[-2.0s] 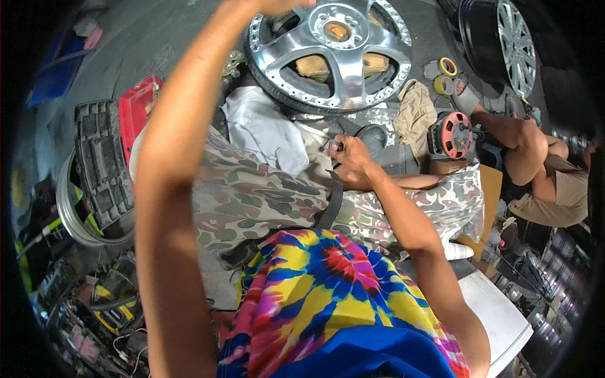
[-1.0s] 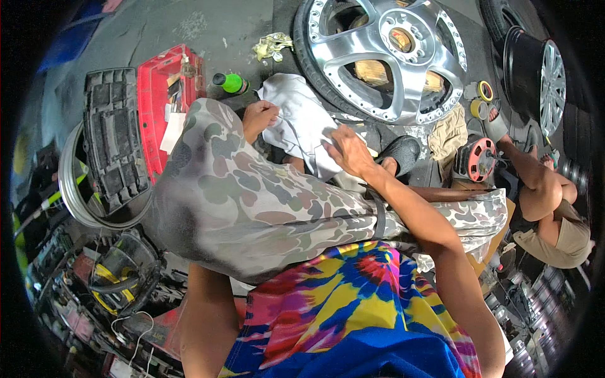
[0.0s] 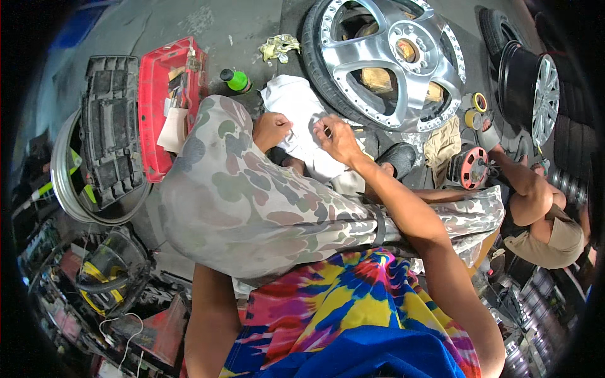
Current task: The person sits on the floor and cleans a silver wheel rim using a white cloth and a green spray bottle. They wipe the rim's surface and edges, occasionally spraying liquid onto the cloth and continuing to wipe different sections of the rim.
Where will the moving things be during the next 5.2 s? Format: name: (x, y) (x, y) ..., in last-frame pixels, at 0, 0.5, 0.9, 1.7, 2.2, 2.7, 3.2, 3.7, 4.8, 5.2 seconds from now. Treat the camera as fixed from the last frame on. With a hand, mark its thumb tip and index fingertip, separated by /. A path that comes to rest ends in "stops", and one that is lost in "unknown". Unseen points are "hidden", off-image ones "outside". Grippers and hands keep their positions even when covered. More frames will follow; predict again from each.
white cloth: (301, 118) (277, 120) (274, 127) (406, 134) (331, 140) (323, 137) (316, 139) (315, 140) (427, 170) (495, 220)
green bottle with black cap: (237, 81) (237, 81) (237, 81) (237, 81) (235, 76) (263, 99) (261, 103) (256, 103) (233, 94) (233, 92)
left hand: (292, 125)/(288, 129) (246, 80)/(250, 82) (219, 97)/(227, 103) (242, 97)/(216, 93) (252, 80)/(240, 74) (266, 110)/(263, 95) (258, 111)/(256, 100) (253, 112)/(253, 98) (238, 104)/(229, 89) (409, 178)/(428, 88)
right hand: (316, 132)/(318, 128) (288, 107)/(275, 73) (311, 130)/(308, 127) (408, 109)/(397, 68) (319, 127)/(309, 111) (320, 113)/(313, 96) (312, 117)/(301, 101) (311, 119)/(300, 101) (468, 171)/(460, 145) (550, 237)/(575, 217)

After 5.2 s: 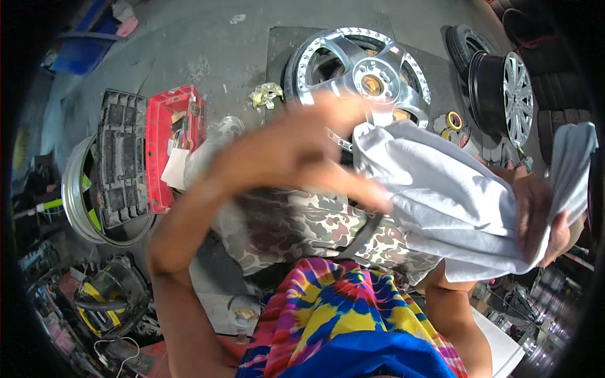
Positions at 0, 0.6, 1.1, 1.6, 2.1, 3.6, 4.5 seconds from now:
white cloth: (454, 203) (348, 149) (346, 141) (356, 135) (353, 155) (403, 157) (351, 191)
left hand: (365, 181)/(373, 108) (331, 200)/(344, 183) (358, 183)/(372, 161) (379, 168)/(386, 144) (358, 201)/(385, 175) (428, 181)/(426, 176) (386, 223)/(389, 218)
right hand: (510, 196)/(541, 174) (332, 119)/(325, 114) (332, 109)/(332, 107) (335, 107)/(328, 105) (345, 127)/(336, 120) (429, 156)/(425, 156) (368, 172)/(360, 161)

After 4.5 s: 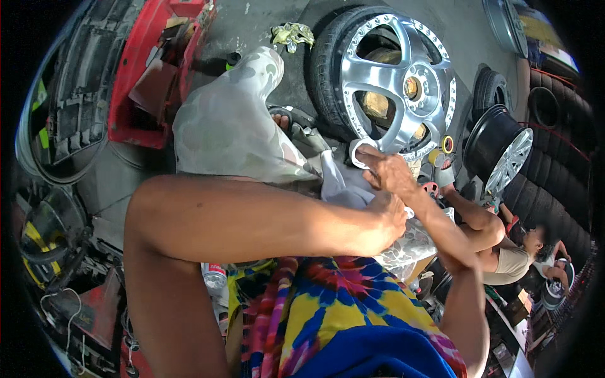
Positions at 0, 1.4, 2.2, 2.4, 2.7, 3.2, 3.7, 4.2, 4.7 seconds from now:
white cloth: (348, 181) (434, 106) (356, 180) (386, 208) (390, 210) (410, 199) (393, 165) (402, 205) (427, 233)
silver five-spoke wheel rim: (406, 87) (406, 87) (406, 87) (406, 87) (405, 85) (431, 89) (425, 85) (395, 74) (407, 85)
left hand: (375, 231)/(377, 226) (452, 153)/(457, 142) (342, 183)/(320, 157) (347, 99)/(330, 102) (358, 94)/(356, 97) (408, 84)/(407, 89) (390, 73)/(391, 81) (337, 76)/(334, 79) (408, 175)/(407, 180)
right hand: (369, 168)/(365, 153) (465, 88)/(463, 88) (361, 143)/(353, 131) (392, 175)/(386, 168) (400, 183)/(396, 174) (402, 168)/(410, 164) (361, 140)/(371, 126) (398, 183)/(404, 171) (404, 192)/(399, 180)

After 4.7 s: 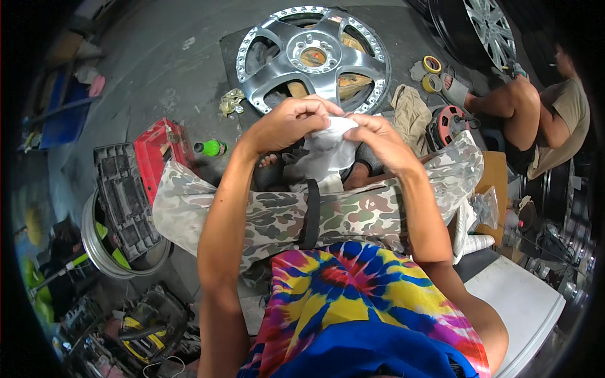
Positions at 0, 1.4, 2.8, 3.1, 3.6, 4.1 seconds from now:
white cloth: (326, 148) (376, 111) (383, 138) (391, 140) stops
silver five-spoke wheel rim: (313, 60) (313, 60) (313, 60) (313, 60) (300, 67) (303, 62)
left hand: (323, 120)/(336, 124) (309, 121)/(309, 105) (307, 126)/(303, 116) (327, 112)/(322, 103) (349, 121)/(348, 114) (306, 129)/(313, 127)
right hand: (346, 135)/(334, 130) (383, 86)/(384, 74) (407, 122)/(409, 114) (334, 168)/(335, 167) (328, 171)/(327, 169) (387, 100)/(384, 101)

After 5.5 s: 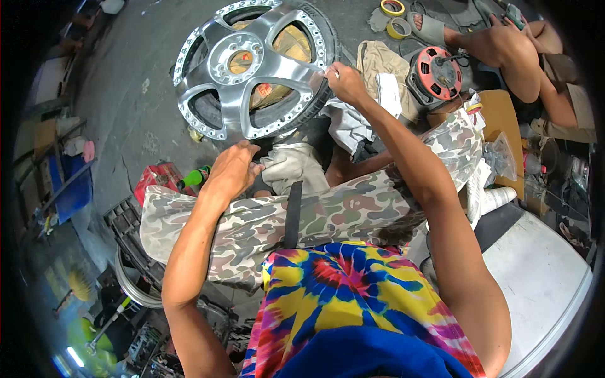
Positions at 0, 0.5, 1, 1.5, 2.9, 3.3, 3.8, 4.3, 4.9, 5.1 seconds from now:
small piece of sandpaper: (326, 72) (322, 76) (343, 51) (337, 61) (330, 37) (335, 56) (335, 58) (332, 70) (349, 83) (317, 136)
left hand: (259, 166)/(256, 150) (263, 166)/(258, 152) (264, 167)/(260, 153) (263, 170)/(260, 154) (275, 173)/(271, 156) (280, 173)/(276, 158) (278, 179)/(278, 157) (280, 178)/(278, 157) (279, 234)/(291, 203) (290, 348)/(298, 343)
right hand: (328, 70)/(330, 71) (323, 71)/(327, 78) (335, 54)/(335, 60) (325, 61)/(332, 64) (327, 37)/(331, 38) (331, 55)/(334, 56) (332, 57)/(336, 59) (330, 67)/(335, 70) (339, 84)/(343, 94) (315, 137)/(318, 137)

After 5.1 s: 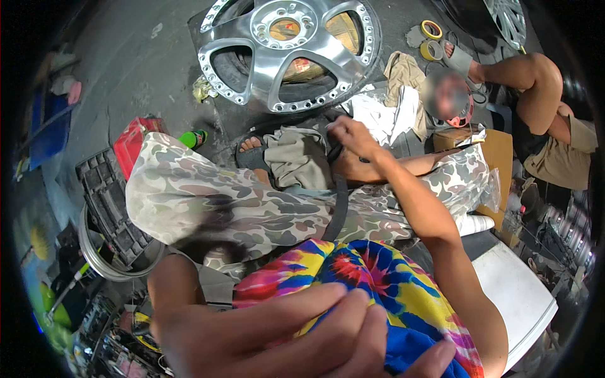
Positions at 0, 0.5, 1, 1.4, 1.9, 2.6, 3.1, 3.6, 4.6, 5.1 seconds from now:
white cloth: (383, 115) (383, 115) (383, 115) (380, 114) (303, 164) (221, 6) (167, 111) (396, 177) (292, 148) (244, 146)
small piece of sandpaper: (331, 128) (301, 144) (235, 136) hidden hidden hidden hidden hidden hidden hidden
left hand: (401, 347)/(433, 334) (270, 238)/(289, 209) (240, 145)/(242, 147) (223, 150)/(216, 146) (193, 117)/(207, 86) unknown
right hand: (329, 128)/(330, 129) (295, 154)/(295, 149) (239, 136)/(247, 135) (350, 131)/(364, 120) (352, 132)/(370, 124) unknown

